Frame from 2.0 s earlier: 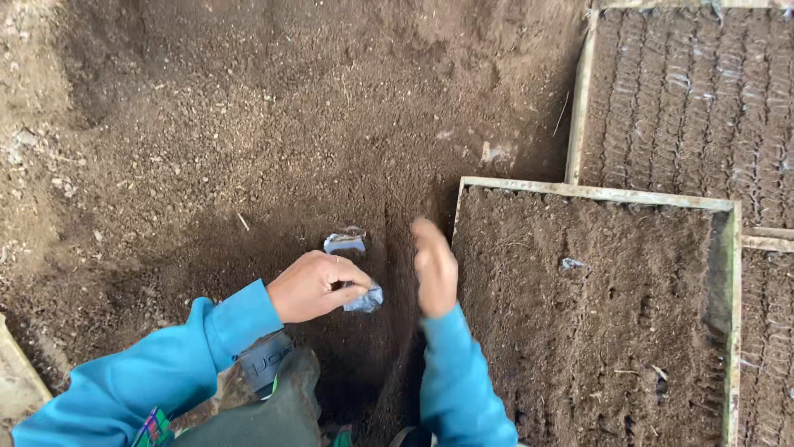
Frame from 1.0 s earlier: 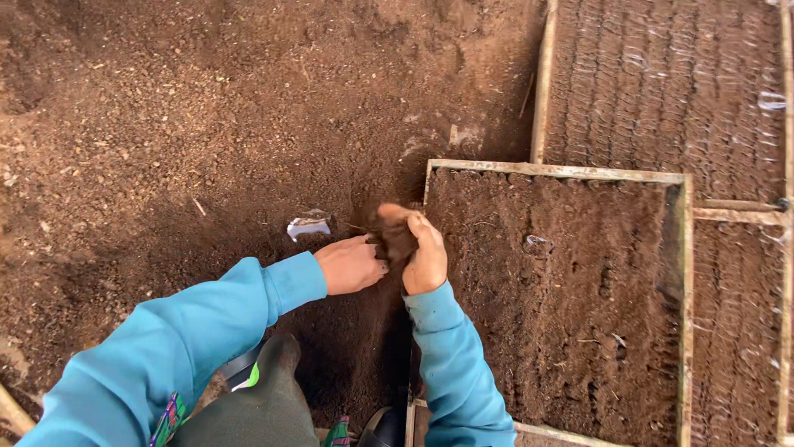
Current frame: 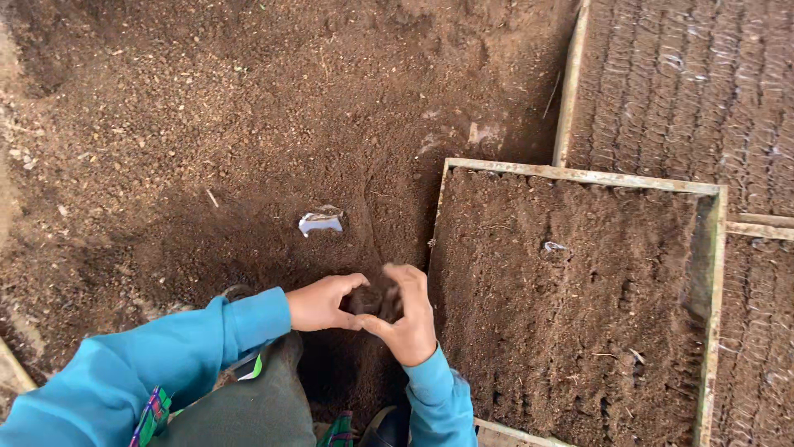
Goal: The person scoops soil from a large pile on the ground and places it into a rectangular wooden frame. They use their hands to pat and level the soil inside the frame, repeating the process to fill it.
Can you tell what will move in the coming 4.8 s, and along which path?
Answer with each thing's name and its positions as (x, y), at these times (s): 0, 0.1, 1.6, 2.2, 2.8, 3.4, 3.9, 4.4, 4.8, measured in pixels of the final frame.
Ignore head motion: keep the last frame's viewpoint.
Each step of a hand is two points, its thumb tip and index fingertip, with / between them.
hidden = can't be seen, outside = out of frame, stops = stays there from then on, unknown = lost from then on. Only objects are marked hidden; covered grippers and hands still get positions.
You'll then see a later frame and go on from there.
small plastic seedling bag: hidden hidden (329, 230) (353, 268) (386, 272) (384, 283) (363, 300) (360, 296) (369, 299)
left hand: (366, 326)/(371, 298) (363, 320)/(371, 298) (323, 233)/(318, 232) (350, 253)/(354, 256) (383, 282)/(379, 275) (379, 296)/(380, 291) (377, 327)/(380, 288) (368, 315)/(362, 290) (349, 307)/(365, 277)
right hand: (357, 317)/(384, 274) (355, 306)/(362, 292) (698, 314)/(694, 306) (396, 178)/(427, 130) (408, 213)/(408, 217) (403, 226)/(399, 234) (373, 310)/(390, 264) (376, 273)/(385, 263) (364, 311)/(378, 276)

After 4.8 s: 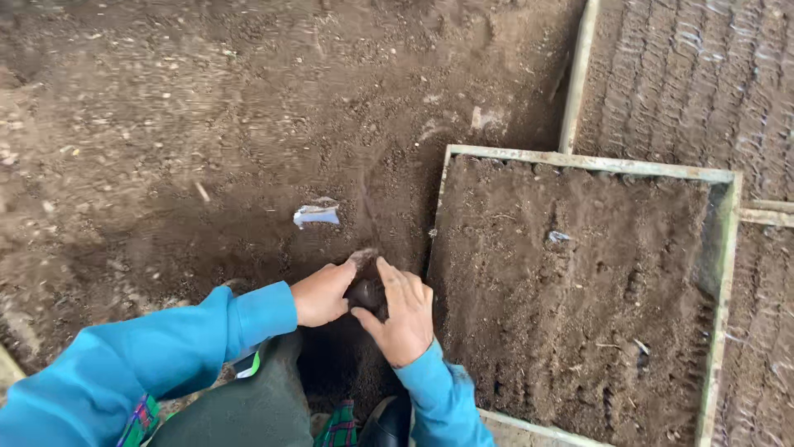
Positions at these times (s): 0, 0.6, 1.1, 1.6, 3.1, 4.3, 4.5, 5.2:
small plastic seedling bag: (365, 294) (701, 271) hidden hidden hidden hidden hidden hidden
small plastic seedling bag: hidden hidden hidden (376, 231) (376, 265) (350, 289) (367, 293) hidden
left hand: (345, 302)/(361, 272) (343, 293)/(358, 270) (340, 283)/(354, 269) (352, 273)/(357, 224) (376, 283)/(380, 279) (351, 314)/(370, 269) (355, 301)/(381, 247) (301, 223)/(302, 214)
right hand: (360, 306)/(374, 271) (707, 288)/(698, 262) (658, 273)/(663, 270) (392, 220)/(384, 226) (390, 189)/(391, 196) (368, 276)/(361, 264) (363, 310)/(376, 267) (707, 267)/(703, 238)

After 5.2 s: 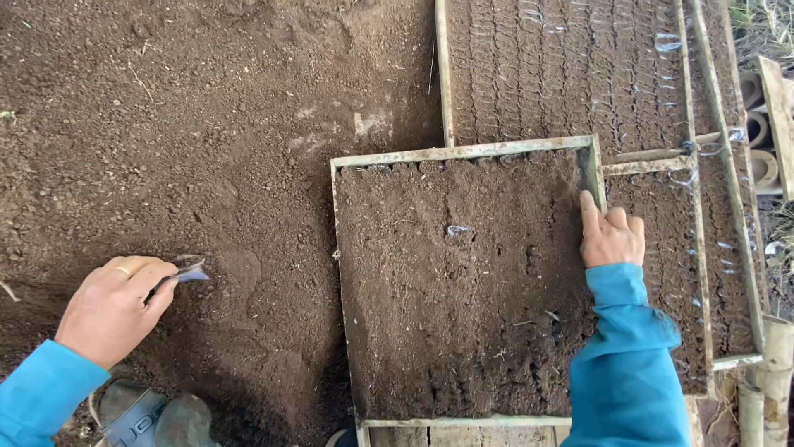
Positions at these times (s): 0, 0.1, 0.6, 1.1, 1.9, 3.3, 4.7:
small plastic seedling bag: (190, 274) (193, 274) (186, 275) (254, 332) (251, 337) (259, 344) (592, 178)
left hand: (173, 281)/(172, 271) (181, 284)/(175, 273) (158, 286)/(166, 287) (262, 327)/(268, 328) (258, 326)/(267, 330) (261, 357)/(256, 338) (164, 294)/(165, 258)
right hand: (591, 225)/(583, 200) (596, 226)/(589, 212) (506, 225)/(517, 191) (273, 237)/(246, 246) (256, 221)/(260, 230) (275, 342)/(280, 291) (599, 218)/(589, 184)

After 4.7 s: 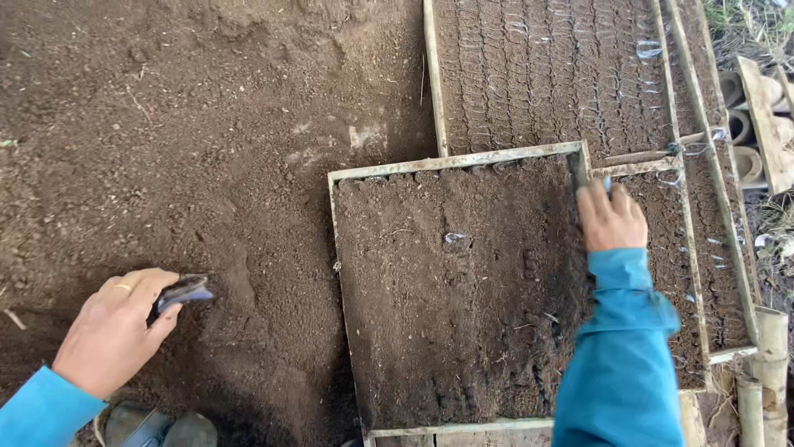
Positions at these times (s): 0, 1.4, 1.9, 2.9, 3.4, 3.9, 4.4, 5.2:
small plastic seedling bag: (186, 294) (274, 330) (278, 334) (261, 358) (265, 360) (351, 334) (583, 183) hidden
left hand: (174, 312)/(174, 277) (279, 335)/(281, 332) (281, 343)/(284, 333) (276, 382)/(277, 355) (272, 367)/(254, 367) (265, 349)/(273, 303) (178, 304)/(178, 296) (173, 316)/(176, 294)
right hand: (592, 219)/(581, 188) (267, 244)/(268, 228) (289, 249)/(298, 252) (279, 364)/(279, 316) (280, 305)/(277, 305) (364, 334)/(359, 310) (581, 208)/(571, 195) (571, 223)/(580, 201)

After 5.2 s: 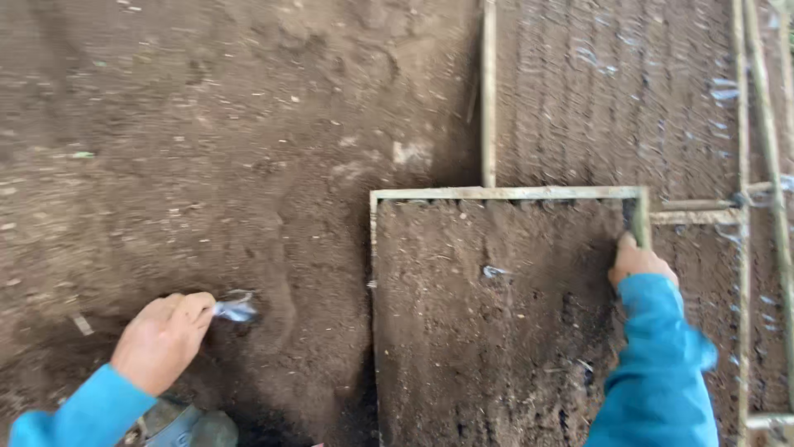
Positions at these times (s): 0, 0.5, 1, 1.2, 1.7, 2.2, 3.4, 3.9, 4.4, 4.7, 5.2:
small plastic seedling bag: (233, 310) (289, 379) (276, 394) (284, 386) (305, 380) (308, 351) (296, 375) (285, 375) (302, 378) (489, 292) (628, 212)
left hand: (208, 326)/(212, 304) (288, 360)/(288, 365) (266, 384)/(261, 396) (265, 383)/(267, 390) (311, 369)/(315, 368) (308, 365)/(309, 357) (301, 385)/(303, 375) (295, 396)/(294, 367) (298, 392)/(312, 339) (265, 352)/(278, 315) (215, 325)/(217, 300)
right hand: (614, 269)/(626, 246) (304, 247)/(306, 233) (297, 385)/(283, 403) (322, 333)/(329, 318) (313, 259)/(302, 264) (317, 284)/(306, 279) (301, 389)/(308, 340) (293, 368)/(309, 358) (299, 397)/(306, 354) (499, 306)/(490, 287) (626, 240)/(623, 216)

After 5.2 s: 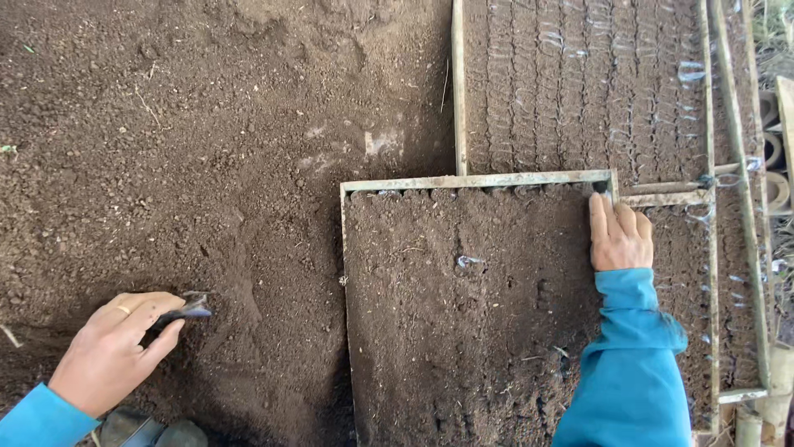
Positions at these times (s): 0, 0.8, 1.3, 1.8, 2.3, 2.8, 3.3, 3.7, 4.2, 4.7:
small plastic seedling bag: (189, 310) (191, 309) (235, 360) (276, 331) (270, 344) (255, 391) (257, 376) (279, 369) (618, 187) (598, 194)
left hand: (178, 327)/(179, 302) (171, 322)/(173, 313) (232, 345)/(233, 352) (280, 353)/(272, 347) (272, 357)/(269, 355) (266, 426)/(273, 378) (268, 396)/(258, 364) (265, 383)/(275, 313) (175, 329)/(172, 301) (173, 326)/(174, 309)
right hand: (602, 223)/(598, 199) (594, 243)/(602, 230) (254, 230)/(278, 198) (301, 275)/(273, 273) (308, 280)/(303, 272) (278, 386)/(296, 327) (283, 313)/(295, 303) (279, 390)/(285, 338) (600, 209)/(597, 197) (607, 215)/(606, 188)

